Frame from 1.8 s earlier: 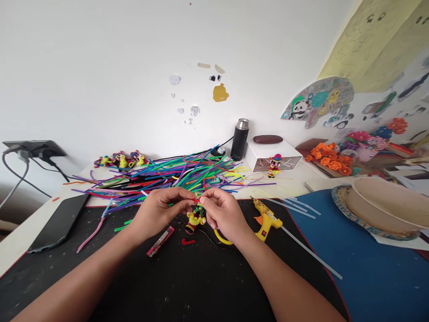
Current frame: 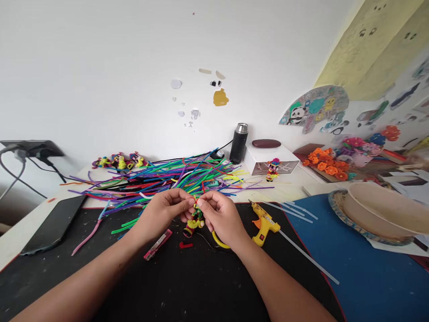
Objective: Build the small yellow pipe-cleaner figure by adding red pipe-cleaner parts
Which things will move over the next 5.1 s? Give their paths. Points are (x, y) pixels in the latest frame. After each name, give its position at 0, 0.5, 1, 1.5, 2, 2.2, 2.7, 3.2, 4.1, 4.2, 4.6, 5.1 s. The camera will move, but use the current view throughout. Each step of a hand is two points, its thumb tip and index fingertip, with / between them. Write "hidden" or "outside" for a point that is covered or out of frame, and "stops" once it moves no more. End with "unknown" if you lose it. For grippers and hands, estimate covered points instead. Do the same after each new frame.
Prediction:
left hand: (200, 200)/(194, 206) (201, 201)/(195, 209) (197, 206)/(192, 213) (201, 205)/(194, 211) (199, 203)/(194, 208) (194, 196)/(192, 197) (197, 203)/(195, 201) (195, 203)/(196, 203) (195, 204)/(193, 208) (197, 202)/(195, 200) (197, 206)/(194, 204) (195, 205)/(195, 207)
right hand: (197, 200)/(200, 205) (198, 202)/(202, 207) (196, 210)/(198, 212) (196, 203)/(199, 206) (197, 203)/(200, 207) (201, 199)/(205, 204) (199, 200)/(203, 205) stops

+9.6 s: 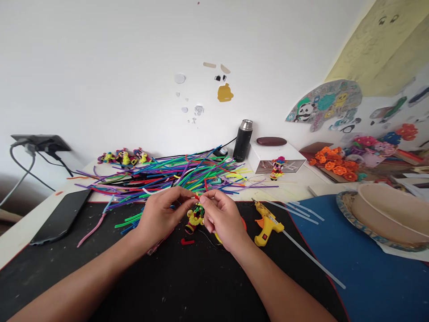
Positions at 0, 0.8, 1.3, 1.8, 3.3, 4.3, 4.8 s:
left hand: (196, 200)/(194, 200) (197, 199)/(195, 203) (200, 199)/(195, 203) (197, 195)/(193, 202) (195, 206)/(194, 210) (201, 205)/(193, 213) (197, 199)/(191, 208)

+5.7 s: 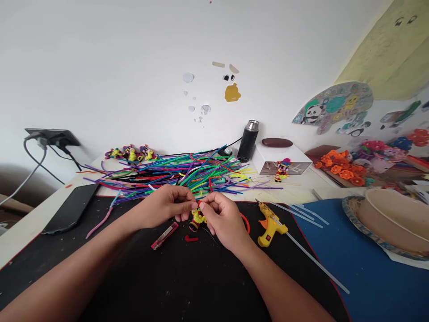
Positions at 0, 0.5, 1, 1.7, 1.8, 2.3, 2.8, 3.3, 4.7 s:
left hand: (201, 208)/(193, 213) (201, 202)/(195, 209) (202, 200)/(195, 205) (203, 199)/(195, 204) (204, 199)/(195, 205) (202, 199)/(195, 204) (204, 203)/(196, 208) (200, 201)/(201, 201) (203, 203)/(202, 204)

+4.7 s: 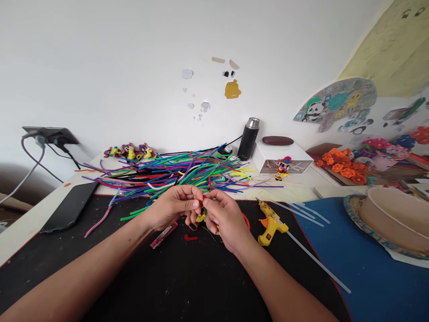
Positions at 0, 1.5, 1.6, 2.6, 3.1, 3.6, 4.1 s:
small red pipe-cleaner piece: (201, 202) (202, 202) (202, 201) (201, 198) (201, 192) (202, 196) (202, 197)
left hand: (203, 202)/(201, 203) (202, 202)/(203, 200) (202, 202)/(204, 199) (205, 201)/(201, 199) (202, 194)/(198, 193) (205, 198)/(202, 200) (205, 199)/(200, 204)

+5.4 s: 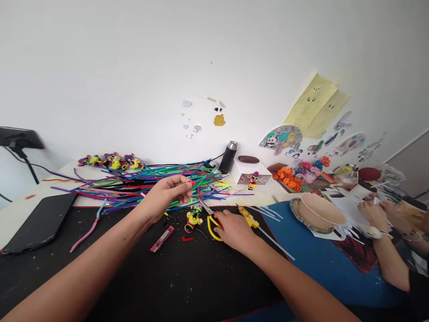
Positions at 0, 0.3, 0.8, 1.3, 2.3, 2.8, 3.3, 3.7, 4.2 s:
small red pipe-cleaner piece: (192, 183) (194, 184) (189, 178) (188, 179) (190, 185) (193, 188) (193, 190) (194, 190) (202, 192)
scissors with red and yellow handles: (212, 217) (214, 217) (219, 208) (209, 206) (195, 211) (197, 210) (197, 210) (201, 212) (219, 213)
left hand: (197, 183)/(190, 189) (197, 184)/(191, 191) (192, 177)/(185, 185) (191, 178)/(184, 185) (190, 185)/(184, 191) (196, 187)/(188, 193) (196, 189)/(190, 194) (198, 189)/(191, 194) (207, 194)/(198, 199)
right hand: (218, 228)/(216, 218) (217, 227)/(216, 216) (227, 208)/(224, 217) (217, 207)/(208, 219) (191, 212)/(188, 207) (192, 209)/(188, 208) (190, 209)/(189, 209) (194, 213)/(193, 215) (216, 219)/(217, 212)

